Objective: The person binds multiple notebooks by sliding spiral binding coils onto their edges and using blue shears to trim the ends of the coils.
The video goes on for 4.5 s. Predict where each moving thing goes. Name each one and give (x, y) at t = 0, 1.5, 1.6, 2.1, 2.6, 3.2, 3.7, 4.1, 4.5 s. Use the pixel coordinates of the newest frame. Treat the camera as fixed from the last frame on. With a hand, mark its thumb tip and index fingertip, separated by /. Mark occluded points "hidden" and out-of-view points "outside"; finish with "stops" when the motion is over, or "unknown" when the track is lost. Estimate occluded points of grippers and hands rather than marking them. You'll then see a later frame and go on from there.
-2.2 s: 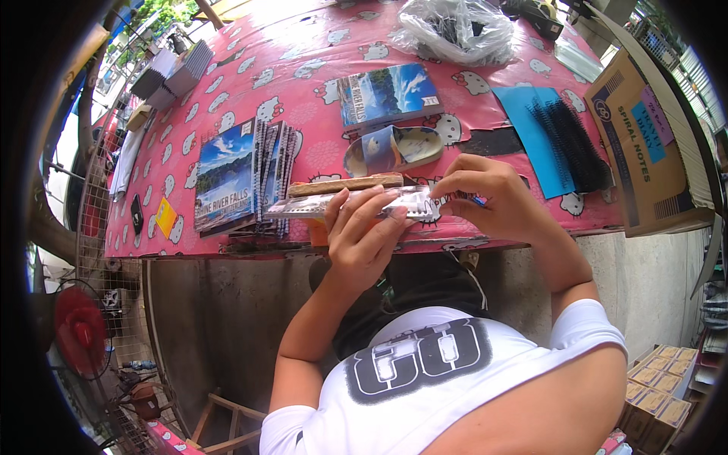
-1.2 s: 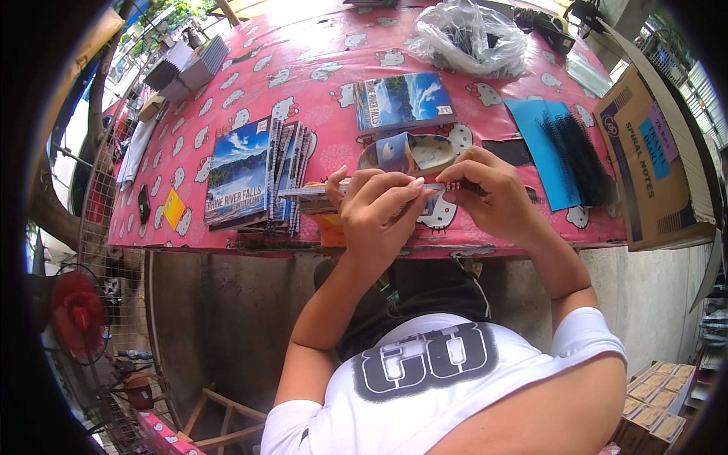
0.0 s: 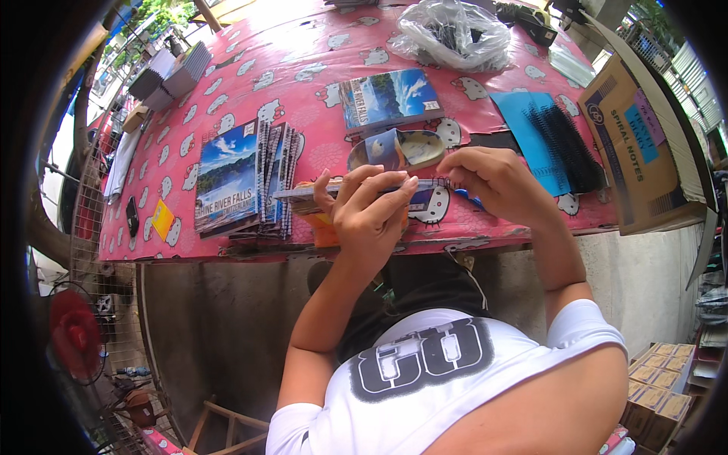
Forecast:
waterfall cover notebook: (347, 196) (357, 191) (356, 192) (361, 189) (354, 190) (362, 190) (363, 188) (363, 184) (365, 181)
blue and cream slipper: (396, 151) (398, 132) (505, 140) (441, 141) (398, 136) (429, 131) (362, 140) (376, 119) (347, 139)
black spiral coil: (450, 183) (446, 179) (444, 178) (434, 176) (410, 176) (403, 179) (383, 176) (377, 171) (368, 168)
left hand: (405, 195)/(414, 181) (406, 194)/(389, 180) (408, 190)/(390, 175) (400, 185)/(375, 162) (371, 190)/(348, 178) (358, 184)/(323, 174) (340, 181)/(306, 171) (312, 186)/(286, 166) (304, 193)/(290, 174)
right hand: (452, 181)/(447, 165) (435, 150)/(425, 126) (453, 142)/(444, 118) (427, 147)/(415, 126) (409, 163)/(396, 140) (401, 156)/(389, 136) (376, 158)/(361, 139) (364, 158)/(340, 138) (373, 141)/(366, 126)

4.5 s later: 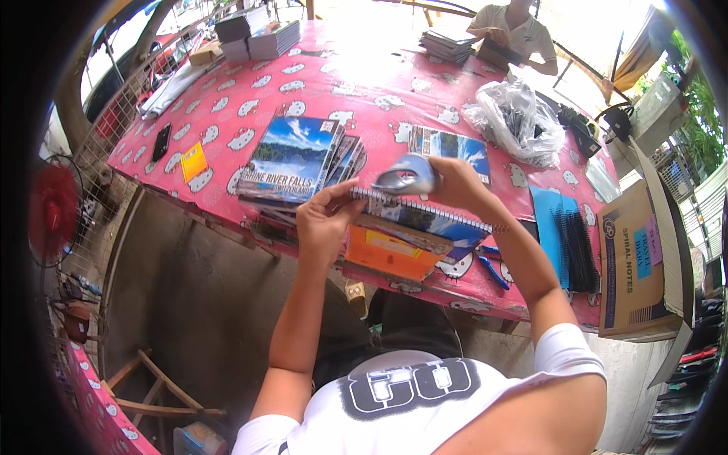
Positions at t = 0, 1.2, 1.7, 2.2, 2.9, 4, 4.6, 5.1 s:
waterfall cover notebook: (419, 220) (406, 213) (404, 181) (276, 155) (292, 158) stops
waterfall cover notebook: (453, 149) (453, 149) (453, 149) (453, 149) (458, 156) (408, 217) (427, 216) (421, 228)
blue and cream slipper: (407, 177) (455, 205) stops
blue-handled shears: (489, 263) (463, 284) (487, 258) (507, 266) stops
black spiral coil: (425, 209) (448, 225) (404, 172) hidden hidden (333, 165) stops
black spiral coil: hidden hidden hidden hidden hidden hidden (562, 222) (509, 225)
left hand: (361, 206)/(357, 184) (420, 268)/(428, 259) (344, 183)/(333, 171) (296, 69)/(295, 65) (315, 137)/(304, 113) (377, 222)/(346, 177) (462, 228)/(471, 199) (451, 258)/(456, 248)
right hand: (429, 189)/(429, 173) (454, 302)/(465, 269) (478, 274)/(484, 253) (489, 179)/(497, 186) (485, 169)/(508, 161) (428, 270)/(459, 228) (562, 226)/(569, 224) (525, 227)/(520, 212)

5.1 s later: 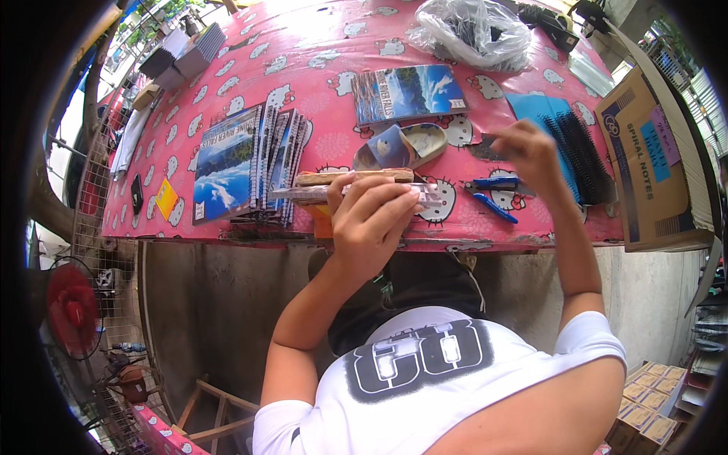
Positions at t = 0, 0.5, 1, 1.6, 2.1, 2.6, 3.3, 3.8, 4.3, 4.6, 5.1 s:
waterfall cover notebook: (347, 195) (352, 196) (349, 194) (345, 187) (342, 177) (326, 184) (325, 189) (323, 194) (346, 192) (354, 186) (354, 185)
blue and cream slipper: (400, 148) (400, 148) (400, 148) (400, 148) (400, 148) (400, 148) (400, 148) (400, 148) (396, 132) (432, 139) (411, 123)
black spiral coil: (487, 146) (448, 195) (461, 190) (452, 190) (449, 177) (438, 178) (445, 177) (433, 180) (451, 181) (458, 176) (439, 158)
left hand: (414, 208)/(414, 196) (413, 222)/(416, 207) (419, 213)/(417, 201) (422, 200)/(419, 180) (414, 187)/(411, 183) (414, 185)/(411, 184) (411, 185)/(409, 185) (412, 192)/(410, 189) (399, 186)/(384, 170) (399, 185)/(381, 177) (375, 180)/(349, 153)
right hand: (507, 144)/(495, 129) (457, 209)/(441, 196) (459, 206)/(445, 196) (457, 200)/(448, 192) (440, 184)/(445, 168) (434, 186)/(437, 170) (437, 176)/(438, 164) (429, 184)/(433, 178) (430, 156)/(430, 136) (453, 160)/(436, 132) (429, 150)/(416, 124)

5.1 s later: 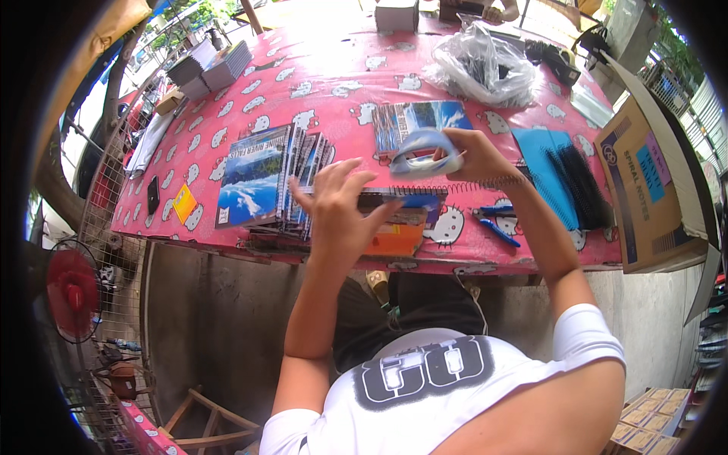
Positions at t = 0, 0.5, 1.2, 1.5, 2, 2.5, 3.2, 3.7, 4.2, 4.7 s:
waterfall cover notebook: (381, 201) (383, 205) (390, 197) (390, 199) (397, 200) (313, 190) (359, 198) (268, 141) (252, 173) (252, 173)
blue and cream slipper: (425, 156) (406, 153) (372, 153) (384, 132) (371, 146) (411, 175) stops
blue-handled shears: (495, 222) (495, 222) (495, 222) (495, 222) (495, 222) (497, 225) (426, 258) (480, 213) (482, 229) (482, 229)
black spiral coil: (449, 187) (422, 191) (418, 183) (402, 185) (404, 187) (339, 170) (410, 203) (218, 115) (287, 169) (287, 169)
left hand: (392, 205)/(371, 179) (367, 204)/(347, 188) (354, 197)/(328, 179) (338, 197)/(309, 176) (331, 199)/(315, 179) (287, 200)/(255, 197) (394, 252)/(391, 245) (202, 186)/(198, 206) (215, 198)/(201, 207) (329, 173)/(300, 150)
right hand: (440, 181)/(429, 157) (419, 182)/(396, 153) (400, 178)/(376, 154) (388, 177)/(362, 150) (378, 172)/(354, 151) (472, 215)/(478, 188) (429, 274)/(431, 245) (471, 233)/(476, 209) (462, 127)/(482, 123) (469, 138)/(494, 120)

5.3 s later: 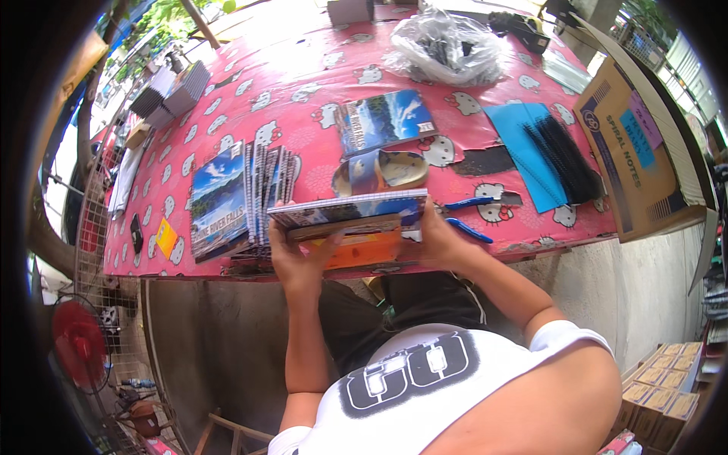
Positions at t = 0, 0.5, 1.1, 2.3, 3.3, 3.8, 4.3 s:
waterfall cover notebook: (348, 212) (342, 212) (347, 229) (340, 219) (337, 219) (341, 225) (347, 216)
blue and cream slipper: (380, 173) (380, 173) (380, 173) (380, 173) (380, 173) (370, 165) (460, 155)
black spiral coil: hidden (502, 145) (443, 214) (435, 204) (426, 199) (437, 210) (417, 200)
left hand: (327, 232)/(276, 204) (398, 205)/(382, 167) (403, 245)/(406, 233) (400, 215)/(390, 201) (402, 213)/(395, 200) (401, 220)/(381, 197) (404, 207)/(377, 190)
right hand: (395, 243)/(405, 193) (505, 148)/(503, 138) (440, 226)/(428, 220) (434, 208)/(430, 189) (410, 204)/(418, 191) (407, 187)/(402, 160) (434, 174)/(418, 151)

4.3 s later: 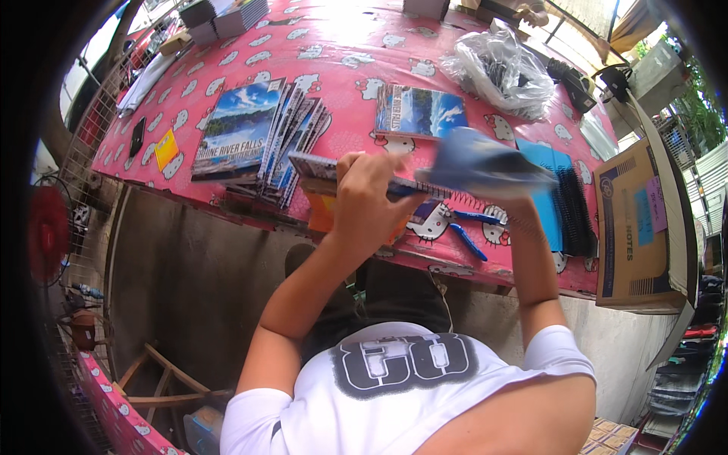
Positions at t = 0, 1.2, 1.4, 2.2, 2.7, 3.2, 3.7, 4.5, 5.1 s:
waterfall cover notebook: (370, 182) (373, 181) (373, 181) (299, 147) (339, 172) (243, 108) (242, 118) stops
waterfall cover notebook: (422, 113) (422, 113) (422, 113) (422, 113) (422, 113) (422, 113) (422, 111) (394, 145) (367, 180)
blue and cream slipper: (489, 166) (380, 131) (388, 120) (420, 158) stops
blue-handled shears: (466, 230) (466, 230) (466, 230) (463, 222) (411, 243) (471, 217) (472, 226) stops
black spiral coil: (441, 191) (387, 175) (376, 170) (311, 141) (393, 184) (249, 59) (278, 115) (285, 115) (297, 113)
left hand: (426, 193)/(407, 168) (346, 166)/(317, 141) (321, 162)/(303, 140) (308, 225)/(275, 229) (373, 226)/(372, 221) (150, 111)/(136, 108) (274, 99)/(259, 77) (326, 141)/(311, 116) (301, 170)/(273, 137)
right hand: (458, 175)/(450, 149) (392, 150)/(375, 117) (390, 149)/(366, 115) (462, 232)/(471, 208) (412, 262)/(415, 231) (460, 222)/(468, 201) (444, 119)/(468, 120) (436, 194)/(437, 177) (456, 202)/(477, 159)

